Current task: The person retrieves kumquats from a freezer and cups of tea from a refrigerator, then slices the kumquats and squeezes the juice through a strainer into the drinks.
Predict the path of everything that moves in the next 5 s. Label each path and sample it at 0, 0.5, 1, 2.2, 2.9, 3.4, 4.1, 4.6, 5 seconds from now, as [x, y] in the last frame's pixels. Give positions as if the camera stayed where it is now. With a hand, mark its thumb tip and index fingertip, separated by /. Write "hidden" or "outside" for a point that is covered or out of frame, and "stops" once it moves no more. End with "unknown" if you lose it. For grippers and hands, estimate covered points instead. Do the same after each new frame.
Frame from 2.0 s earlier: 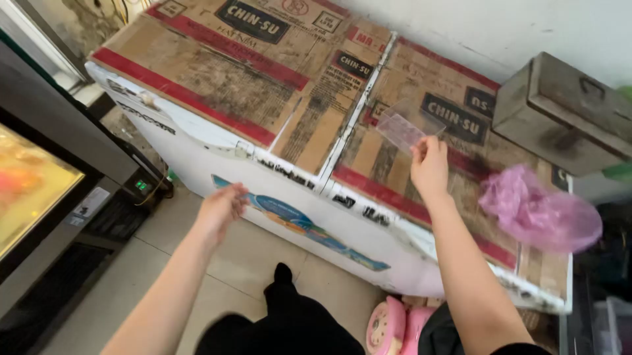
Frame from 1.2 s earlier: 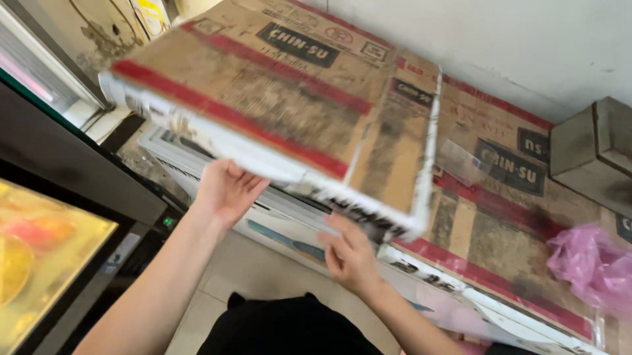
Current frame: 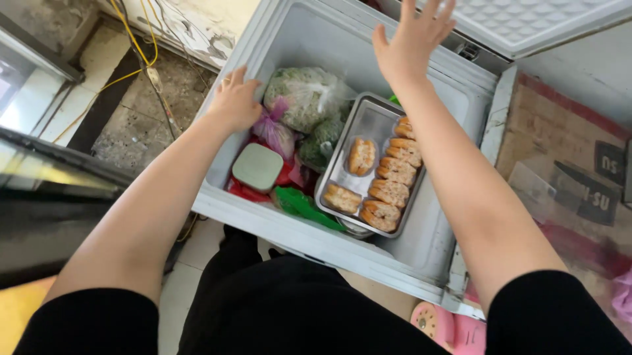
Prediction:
knotted purple bag of food: [275, 133] [275, 133] [275, 133] [273, 124] [301, 57] [292, 70] stops
left hand: [255, 108]/[258, 85] [260, 82]/[256, 60] [261, 85]/[252, 58] [265, 84]/[256, 56] [264, 80]/[255, 56] stops
right hand: [381, 24]/outside [337, 72]/[346, 57] [306, 142]/[300, 136] [283, 130]/[283, 117] [326, 40]/[327, 43] [289, 142]/[290, 131] [303, 166]/[302, 166] [294, 139]/[293, 135] [303, 151]/[303, 152]

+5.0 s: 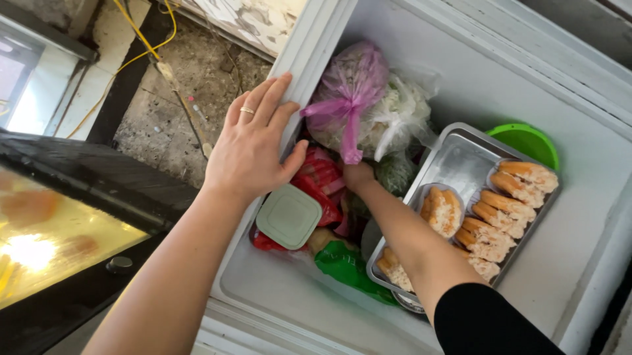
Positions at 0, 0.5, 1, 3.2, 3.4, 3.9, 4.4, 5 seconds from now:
cardboard-covered freezer lid: hidden hidden hidden hidden outside [425, 231] [440, 241] [440, 241]
clear bag of kumquats: hidden hidden [351, 180] outside outside outside outside outside
right hand: [346, 172]/[346, 170] [348, 161]/[349, 163] [347, 178]/[347, 179] outside outside outside outside outside

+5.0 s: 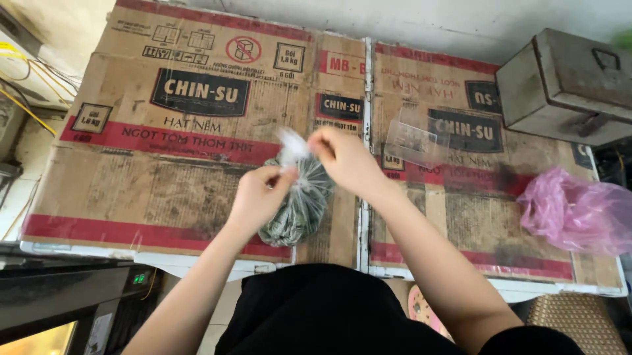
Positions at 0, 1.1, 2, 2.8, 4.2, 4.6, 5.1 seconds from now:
clear bag of kumquats: [296, 197] [335, 169] [316, 139] [314, 132] [310, 142] [301, 144] [301, 144]
left hand: [293, 179]/[291, 180] [335, 168]/[327, 153] [256, 133]/[272, 124] [233, 113]/[251, 111] [293, 154]/[300, 112] [302, 182]/[304, 135] [305, 170]/[300, 125]
right hand: [313, 147]/[313, 144] [337, 84]/[346, 94] [376, 138]/[381, 134] [389, 118]/[390, 104] [334, 176]/[337, 128] [313, 175]/[321, 125] [304, 168]/[313, 124]

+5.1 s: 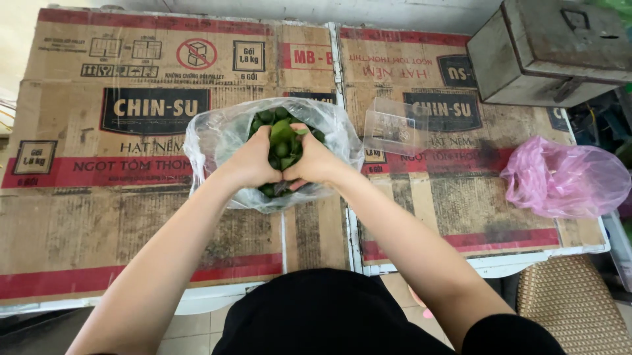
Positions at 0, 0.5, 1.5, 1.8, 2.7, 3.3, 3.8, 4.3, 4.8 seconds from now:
handful of green kumquats with leaves: [283, 146] [378, 89] [398, 123] [398, 123] [398, 123] [398, 123] [398, 123] hidden hidden
handful of green kumquats: hidden hidden hidden hidden [278, 175] [277, 174] [348, 124] [411, 114] [398, 121]
left hand: [283, 180]/[270, 132] [373, 126]/[359, 64] [360, 108]/[363, 88] [257, 149]/[261, 139] [276, 186]/[266, 159] [283, 203]/[262, 144] [345, 152]/[341, 86] [396, 128]/[403, 102] [371, 110]/[383, 100]
right hand: [282, 178]/[284, 129] [366, 133]/[373, 61] [422, 108]/[414, 93] [321, 147]/[311, 137] [276, 180]/[269, 149] [278, 199]/[267, 153] [339, 153]/[337, 100] [417, 131]/[411, 100] [423, 103]/[421, 95]

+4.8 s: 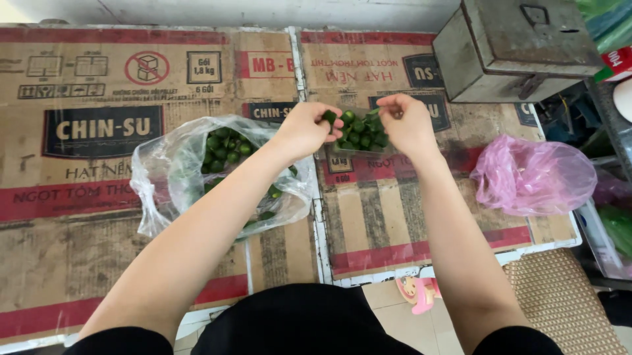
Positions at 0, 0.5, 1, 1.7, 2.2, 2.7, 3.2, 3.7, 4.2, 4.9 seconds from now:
clear bag of kumquats: [219, 176] [219, 176] [219, 176] [233, 180] [245, 181] [244, 180] [249, 182] [247, 182] [241, 183] [227, 177]
small handful of green kumquats: hidden hidden hidden hidden [278, 169] [268, 191] [311, 128] [365, 127] [361, 131] hidden
left hand: [327, 125]/[339, 113] [327, 124]/[335, 120] [327, 125]/[340, 111] [177, 214]/[142, 191] [195, 209]/[194, 194] [193, 210]/[193, 195] [198, 206]/[197, 191] [197, 203]/[191, 193] [178, 196]/[165, 202] [81, 217]/[87, 212]
right hand: [382, 114]/[380, 106] [388, 118]/[386, 112] [401, 134]/[399, 129] [266, 200]/[253, 177] [276, 204]/[265, 174] [281, 205]/[262, 193] [303, 145]/[296, 129] [358, 146]/[356, 114] [373, 130]/[379, 125] [353, 149]/[341, 132]

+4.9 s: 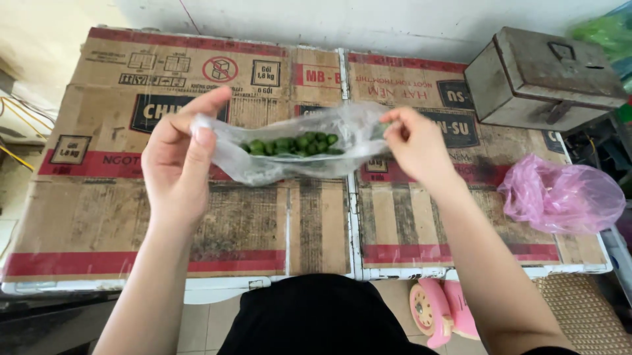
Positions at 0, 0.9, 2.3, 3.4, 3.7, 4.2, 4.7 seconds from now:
cardboard-covered freezer lid: [193, 153] [193, 153] [193, 153] [193, 153] [184, 162] [172, 67] outside
clear bag of kumquats: [291, 146] [292, 186] [267, 184] [280, 156] [349, 191] [477, 218] [306, 183]
left hand: [211, 133]/[214, 132] [316, 168]/[320, 113] [247, 161]/[232, 165] [220, 300]/[220, 247] [216, 290]/[227, 251] [70, 129]/outside outside
right hand: [396, 138]/[386, 124] [295, 138]/[298, 139] [272, 145]/[264, 145] [288, 156]/[297, 151] [366, 182]/[370, 176] [517, 211]/[515, 206] [318, 157]/[318, 150]

